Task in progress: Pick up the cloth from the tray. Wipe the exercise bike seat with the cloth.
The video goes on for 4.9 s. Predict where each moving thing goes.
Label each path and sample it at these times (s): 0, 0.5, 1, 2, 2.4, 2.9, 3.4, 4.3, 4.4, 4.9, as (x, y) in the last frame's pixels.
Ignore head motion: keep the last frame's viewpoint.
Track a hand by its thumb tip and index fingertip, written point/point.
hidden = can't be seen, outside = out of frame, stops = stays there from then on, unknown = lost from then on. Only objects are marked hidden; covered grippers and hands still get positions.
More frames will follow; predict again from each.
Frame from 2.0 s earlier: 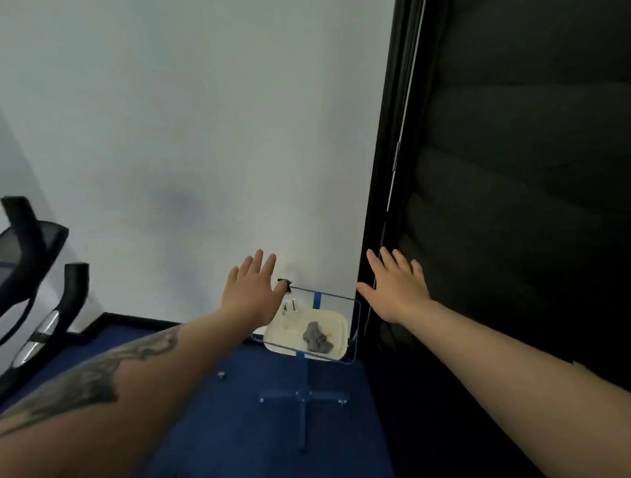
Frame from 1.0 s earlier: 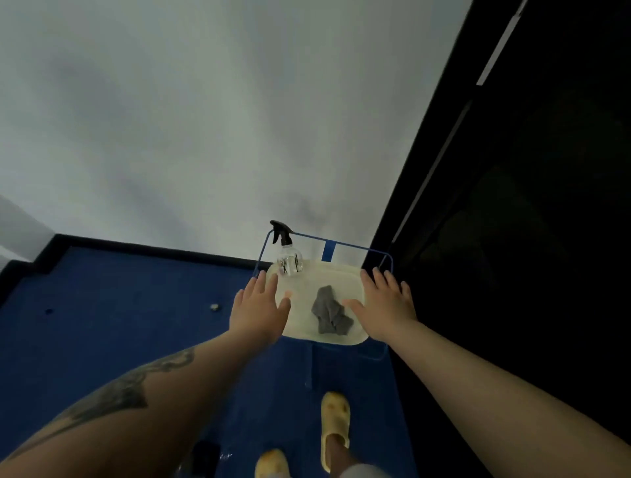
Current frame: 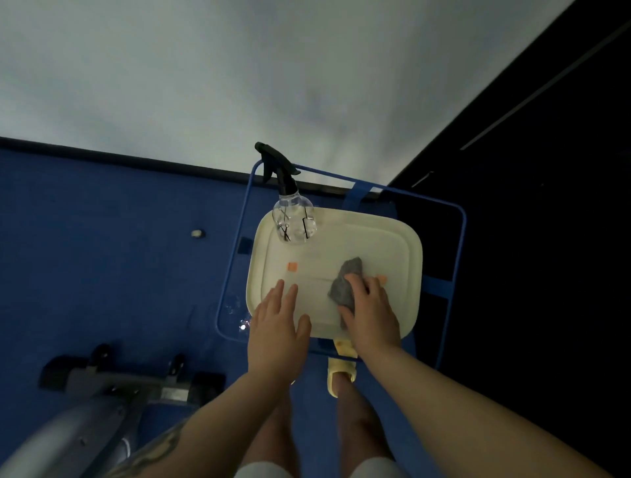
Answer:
gray cleaning cloth: (347, 285) (355, 287) (462, 333) hidden hidden hidden hidden hidden hidden hidden
left hand: (304, 310)/(294, 280) (294, 304)/(284, 256) (163, 393)/(69, 228) unknown
right hand: (343, 304)/(347, 276) (356, 305)/(349, 272) (444, 357)/(461, 249) unknown

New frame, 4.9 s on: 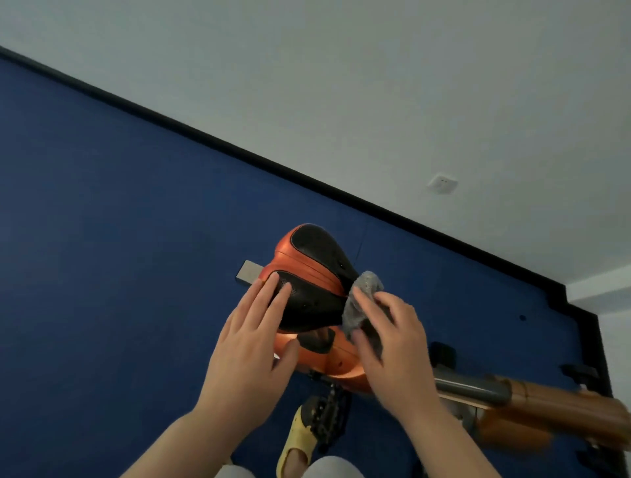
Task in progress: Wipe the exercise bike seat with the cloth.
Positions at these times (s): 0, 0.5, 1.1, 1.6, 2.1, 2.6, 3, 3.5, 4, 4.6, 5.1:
gray cleaning cloth: (363, 306) (355, 301) (370, 311) (343, 301) (327, 303) (337, 301) (318, 297) (294, 306) (282, 297) (280, 284) (287, 287)
left hand: (298, 336)/(289, 278) (305, 339)/(289, 284) (304, 337)/(289, 285) (280, 355)/(278, 300) (270, 347)/(277, 294) (285, 350)/(278, 294) (281, 352)/(277, 296) (266, 345)/(268, 291) (265, 333)/(269, 281) (259, 330)/(269, 277) (261, 332)/(271, 275)
right hand: (356, 327)/(358, 290) (353, 321)/(352, 295) (371, 334)/(367, 304) (345, 322)/(339, 294) (330, 314)/(323, 288) (340, 322)/(335, 293) (320, 315)/(315, 289) (299, 327)/(293, 299) (280, 325)/(279, 293) (271, 307)/(277, 280) (285, 306)/(288, 279)

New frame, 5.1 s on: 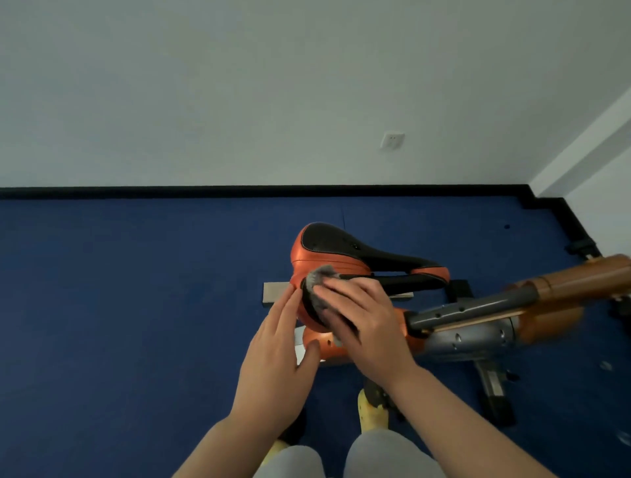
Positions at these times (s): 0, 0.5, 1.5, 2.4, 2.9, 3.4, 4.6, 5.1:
gray cleaning cloth: (321, 287) (361, 276) (373, 277) (416, 253) (403, 253) (390, 253) (334, 233) (327, 237)
left hand: (319, 336)/(305, 282) (315, 337)/(307, 282) (378, 327)/(369, 278) (424, 310)/(405, 268) (407, 312)/(400, 269) (349, 280)/(322, 246) (345, 284)/(309, 248) (338, 299)/(304, 259)
right hand: (328, 305)/(320, 280) (361, 288)/(363, 265) (377, 297)/(371, 271) (422, 271)/(412, 247) (412, 267)/(398, 242) (394, 273)/(374, 250) (335, 255)/(311, 231) (335, 259)/(309, 241)

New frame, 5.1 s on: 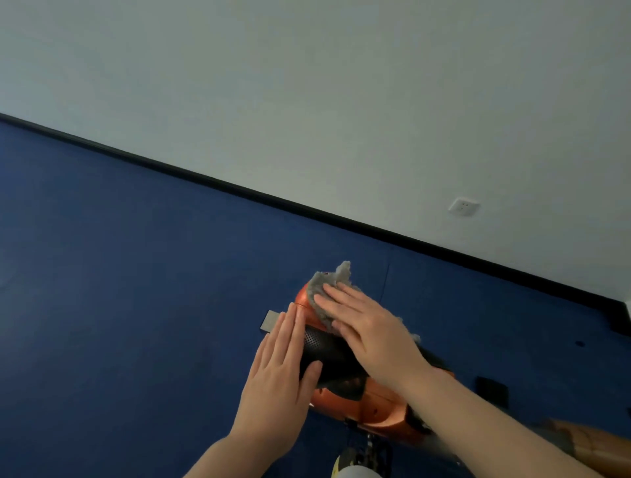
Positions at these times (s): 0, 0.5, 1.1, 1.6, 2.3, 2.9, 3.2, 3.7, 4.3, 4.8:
gray cleaning cloth: (333, 294) (338, 289) (331, 282) (391, 331) (404, 344) (418, 353) (412, 344) (384, 320) (372, 310) (376, 314)
left hand: (317, 361)/(298, 309) (316, 360)/(298, 309) (315, 360)/(303, 312) (317, 370)/(322, 320) (341, 376)/(347, 333) (346, 382)/(351, 341) (360, 365)/(358, 324) (335, 302)/(322, 274) (329, 303)/(323, 278) (330, 307)/(328, 281)
right hand: (333, 319)/(314, 292) (337, 300)/(327, 271) (321, 285)/(311, 261) (348, 321)/(351, 284) (363, 347)/(364, 305) (421, 370)/(423, 331) (412, 361)/(409, 324) (385, 323)/(374, 292) (370, 314)/(358, 280) (372, 314)/(360, 284)

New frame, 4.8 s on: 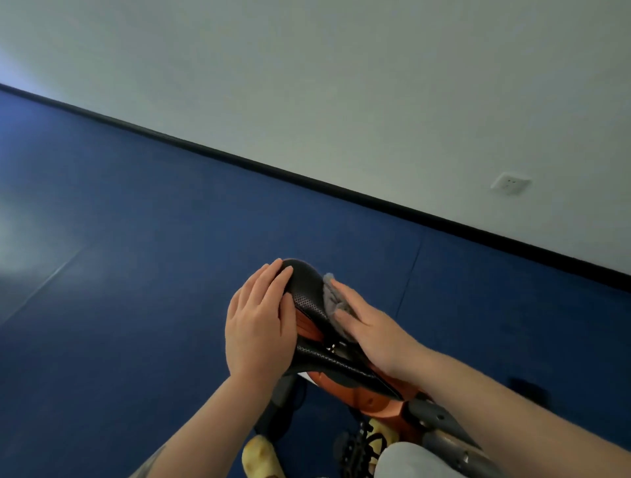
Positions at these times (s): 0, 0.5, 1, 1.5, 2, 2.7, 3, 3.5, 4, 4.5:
gray cleaning cloth: (337, 306) (356, 324) (366, 341) (392, 349) (404, 344) (328, 368) (328, 369) (317, 372) (309, 370) (281, 360)
left hand: (283, 295)/(286, 268) (292, 304)/(295, 269) (301, 299)/(313, 267) (301, 298)/(313, 265) (300, 302)/(320, 270) (305, 304)/(333, 288) (306, 305)/(333, 290) (306, 304)/(334, 289) (297, 311)/(336, 308) (300, 307)/(338, 307)
right hand: (332, 306)/(325, 272) (355, 316)/(345, 303) (366, 343)/(370, 319) (395, 354)/(393, 331) (406, 353)/(416, 328) (317, 349)/(361, 386) (319, 348)/(364, 384) (323, 360)/(362, 387) (307, 363)/(339, 376) (278, 355)/(306, 376)

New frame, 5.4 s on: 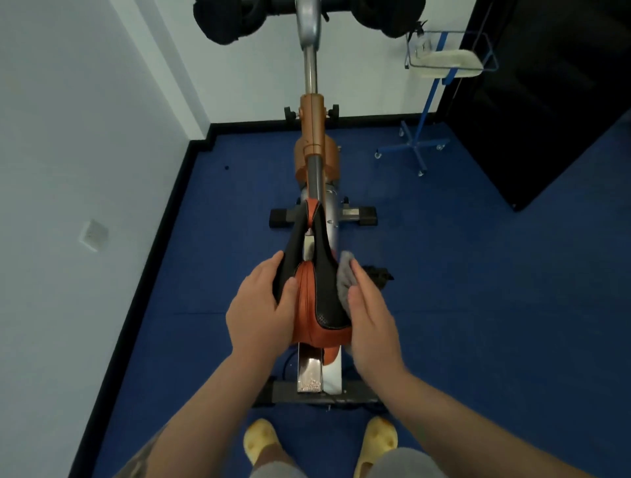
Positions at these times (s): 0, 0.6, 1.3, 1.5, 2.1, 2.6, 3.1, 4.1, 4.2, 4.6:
gray cleaning cloth: (346, 282) (349, 304) (353, 310) (346, 308) (332, 314) (249, 323) (280, 320) (257, 321) (295, 324) (301, 318)
left hand: (291, 277)/(283, 250) (300, 276)/(312, 242) (318, 282)/(345, 261) (319, 280)/(345, 261) (313, 278)/(340, 262) (312, 280)/(339, 268) (307, 275)/(338, 270) stops
right hand: (352, 283)/(351, 256) (345, 303)/(351, 279) (343, 289)/(357, 265) (338, 308)/(356, 282) (325, 318)/(359, 303) (246, 314)/(279, 338) (272, 316)/(308, 339) (255, 318)/(294, 347) (291, 327)/(330, 348) (294, 321)/(334, 337)

